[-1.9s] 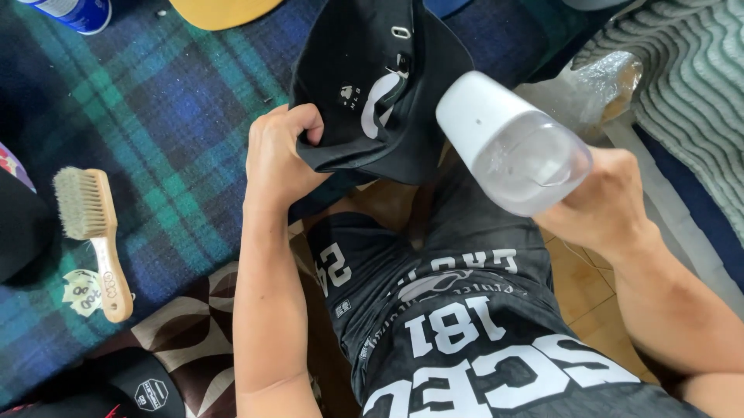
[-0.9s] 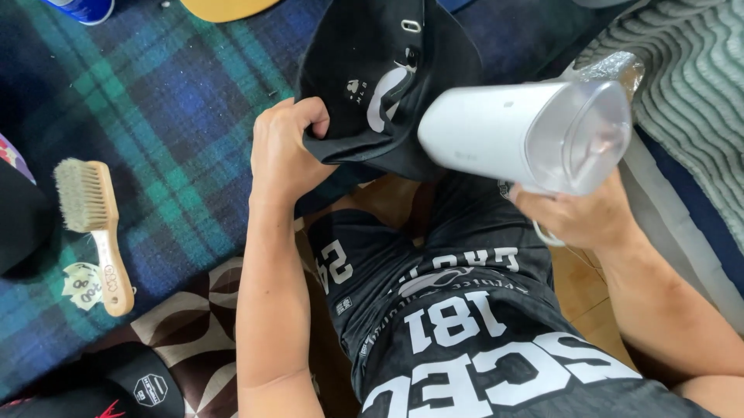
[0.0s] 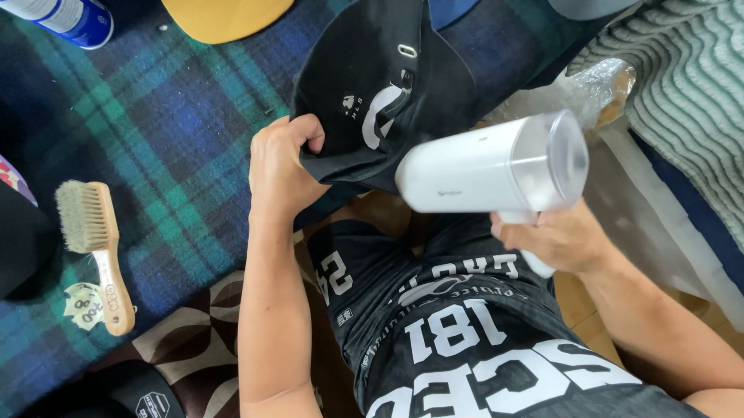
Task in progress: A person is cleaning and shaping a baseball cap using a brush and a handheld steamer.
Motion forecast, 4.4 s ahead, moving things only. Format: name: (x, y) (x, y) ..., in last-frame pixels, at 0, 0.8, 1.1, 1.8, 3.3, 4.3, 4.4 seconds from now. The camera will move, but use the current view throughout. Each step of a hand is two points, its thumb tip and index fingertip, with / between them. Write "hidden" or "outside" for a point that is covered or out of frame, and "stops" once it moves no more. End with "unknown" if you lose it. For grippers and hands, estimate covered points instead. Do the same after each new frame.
white handheld steamer: (494, 166) (515, 122) (499, 126) (505, 98) (486, 174) (514, 160) (510, 161)
right hand: (489, 227)/(495, 231) (515, 166)/(537, 138) (506, 170)/(527, 158) (499, 143)/(519, 107) (506, 236)/(504, 208) (532, 211)/(532, 167) (524, 207)/(535, 166)

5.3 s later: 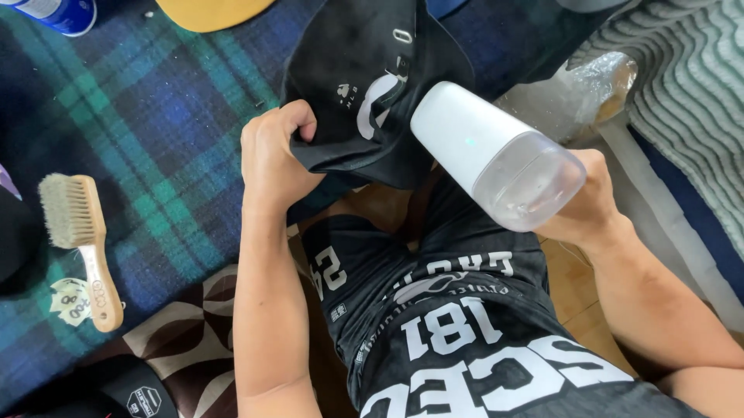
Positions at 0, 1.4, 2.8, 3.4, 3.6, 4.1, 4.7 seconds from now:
white handheld steamer: (496, 154) (531, 100) (485, 175) (503, 168) (508, 157) (498, 167) (526, 148)
right hand: (508, 198)/(527, 180) (538, 148)/(551, 123) (502, 234)/(507, 189) (519, 215)/(523, 175) (521, 207)/(533, 152) (516, 216)/(527, 171) (537, 200)/(562, 136)

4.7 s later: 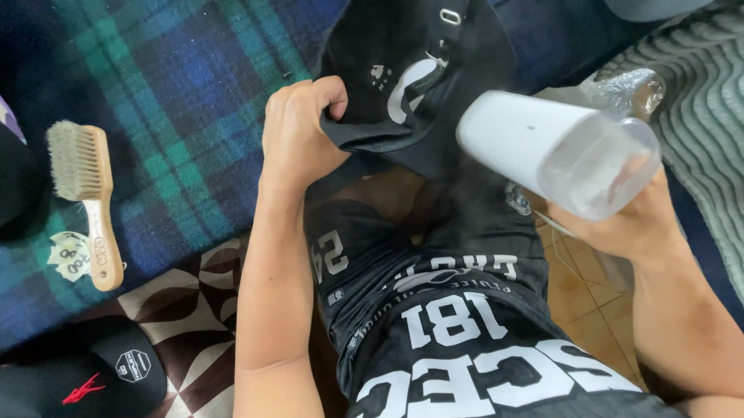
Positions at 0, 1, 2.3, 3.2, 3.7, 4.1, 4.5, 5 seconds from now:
black baseball cap with gold NY logo: (413, 79) (406, 79) (406, 80) (404, 80) (399, 76) (402, 76) (309, 84) (287, 86)
white handheld steamer: (558, 151) (557, 128) (542, 158) (544, 150) (548, 130) (552, 159) (656, 48) outside
left hand: (352, 124)/(326, 123) (340, 132)/(326, 121) (349, 124)/(327, 125) (348, 124)/(327, 126) (341, 120)/(326, 125) (337, 123)/(317, 124) (247, 147)/(228, 151) (226, 151)/(201, 159)
right hand: (562, 206)/(600, 142) (549, 181)/(579, 132) (546, 200)/(568, 158) (546, 211)/(583, 163) (547, 172)/(570, 128) (541, 227)/(533, 162) (611, 84)/(584, 61) outside

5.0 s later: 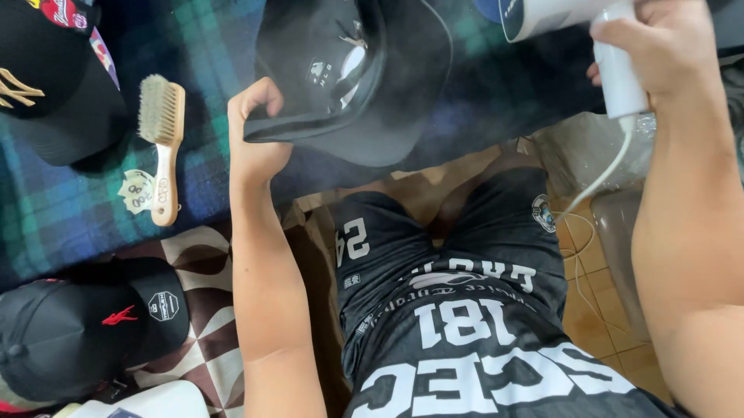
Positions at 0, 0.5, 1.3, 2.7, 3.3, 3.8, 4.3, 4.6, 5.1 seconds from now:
black baseball cap with gold NY logo: (351, 79) (324, 59) (303, 57) (287, 35) (266, 30) (280, 38) (213, 51) (176, 47) (170, 51)
white handheld steamer: (587, 16) (563, 20) stops
left hand: (290, 124)/(271, 125) (261, 134)/(250, 122) (243, 102)/(259, 67) (230, 66)/(279, 45) (208, 75)/(258, 64) (237, 70)/(276, 56) (185, 75)/(248, 30) (128, 70)/(190, 16) (123, 76)/(178, 64)
right hand: (605, 31)/(605, 18) (624, 27)/(665, 16) (395, 89)/(399, 29) (373, 100)/(370, 30) (332, 84)/(335, 45) (342, 77)/(346, 59) (311, 98)/(322, 47) (333, 90)/(337, 55) (335, 93)/(335, 66)

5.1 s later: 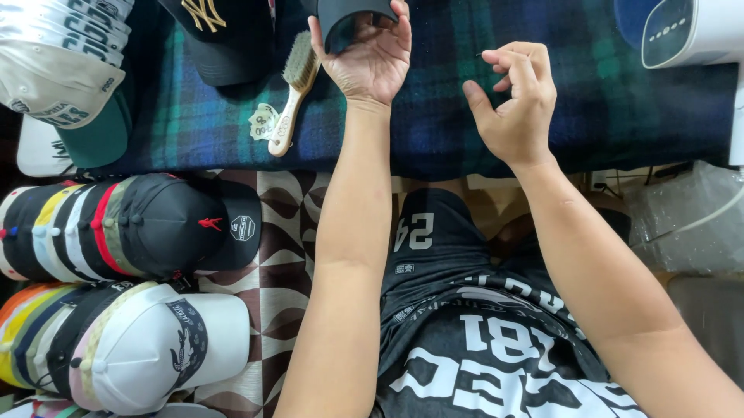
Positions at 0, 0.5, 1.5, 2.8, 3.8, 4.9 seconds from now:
black baseball cap with gold NY logo: (352, 14) (377, 11) (461, 30) (452, 35) (489, 13) (219, 43)
left hand: (308, 23)/(355, 25) (331, 12)/outside (416, 41)/(408, 34) outside outside (226, 88)/(184, 63)
right hand: (471, 83)/(485, 57) (469, 82)/(485, 53) (521, 66)/(519, 13) (526, 50)/(534, 13) (554, 46)/(551, 10) (525, 76)/(513, 46)

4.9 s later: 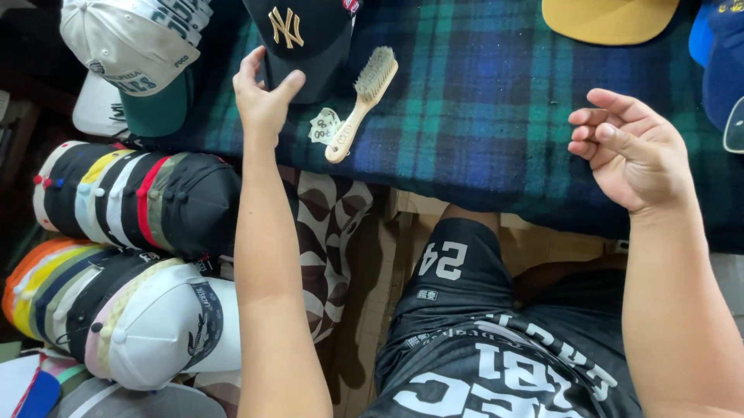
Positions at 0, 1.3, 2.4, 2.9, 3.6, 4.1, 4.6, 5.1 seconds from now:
black baseball cap with gold NY logo: (300, 37) (328, 14) stops
black baseball cap with embroidered roses and script: hidden hidden outside outside outside (666, 79) (593, 111) (585, 102)
left hand: (297, 80)/(263, 50) (520, 154)/(504, 106) unknown
right hand: (601, 127)/(595, 96) (564, 177)/(600, 146) outside outside outside (627, 210)/(716, 152) (602, 186)/(613, 162) (603, 171)/(633, 120)

